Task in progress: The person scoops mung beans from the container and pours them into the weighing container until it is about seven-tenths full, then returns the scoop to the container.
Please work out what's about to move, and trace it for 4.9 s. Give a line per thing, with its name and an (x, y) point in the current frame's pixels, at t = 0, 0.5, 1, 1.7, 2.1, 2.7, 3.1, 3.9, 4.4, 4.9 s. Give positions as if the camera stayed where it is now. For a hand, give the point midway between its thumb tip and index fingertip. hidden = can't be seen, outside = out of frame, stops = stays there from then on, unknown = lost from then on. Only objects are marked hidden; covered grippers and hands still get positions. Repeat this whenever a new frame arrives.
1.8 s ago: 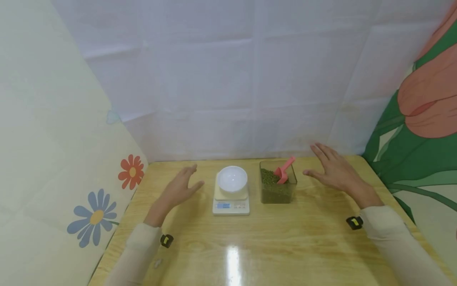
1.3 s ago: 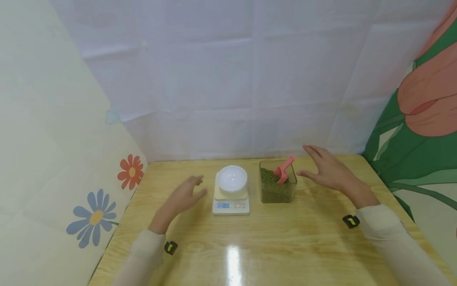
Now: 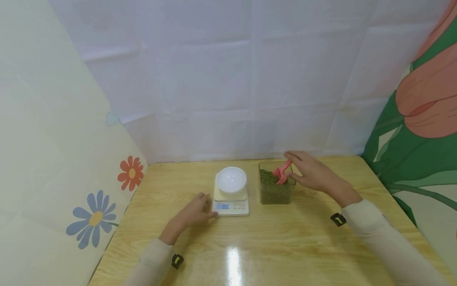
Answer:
right hand: (290, 166) (288, 169) (288, 174) (289, 179) (290, 177) (295, 173) (294, 173) (292, 173) (290, 172) (288, 173)

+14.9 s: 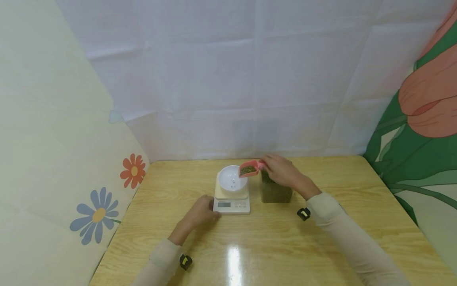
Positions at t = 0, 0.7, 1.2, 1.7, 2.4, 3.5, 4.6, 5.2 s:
pink plastic scoop: (251, 168) (250, 168) (250, 169) (250, 169) (251, 168) (262, 162) (281, 161) (284, 165)
right hand: (262, 167) (261, 168) (260, 169) (259, 169) (261, 167) (275, 160) (293, 160) (295, 164)

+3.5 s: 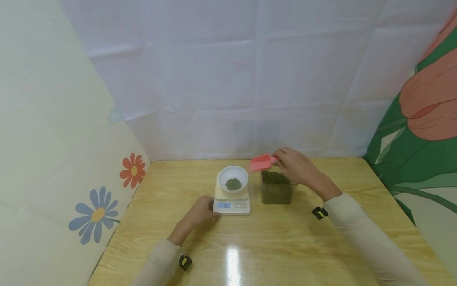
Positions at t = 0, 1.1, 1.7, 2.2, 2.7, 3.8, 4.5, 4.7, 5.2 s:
pink plastic scoop: (263, 163) (281, 162) (284, 166) (284, 169) (282, 171) (279, 172) stops
right hand: (275, 161) (294, 162) (296, 165) (295, 169) (292, 172) (287, 174) (284, 173) stops

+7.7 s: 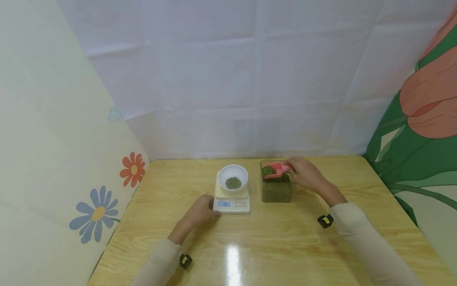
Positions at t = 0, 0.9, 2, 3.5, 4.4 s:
pink plastic scoop: (276, 170) (278, 168) (279, 164) (271, 159) (263, 159)
right hand: (288, 170) (290, 167) (293, 164) (284, 159) (276, 159)

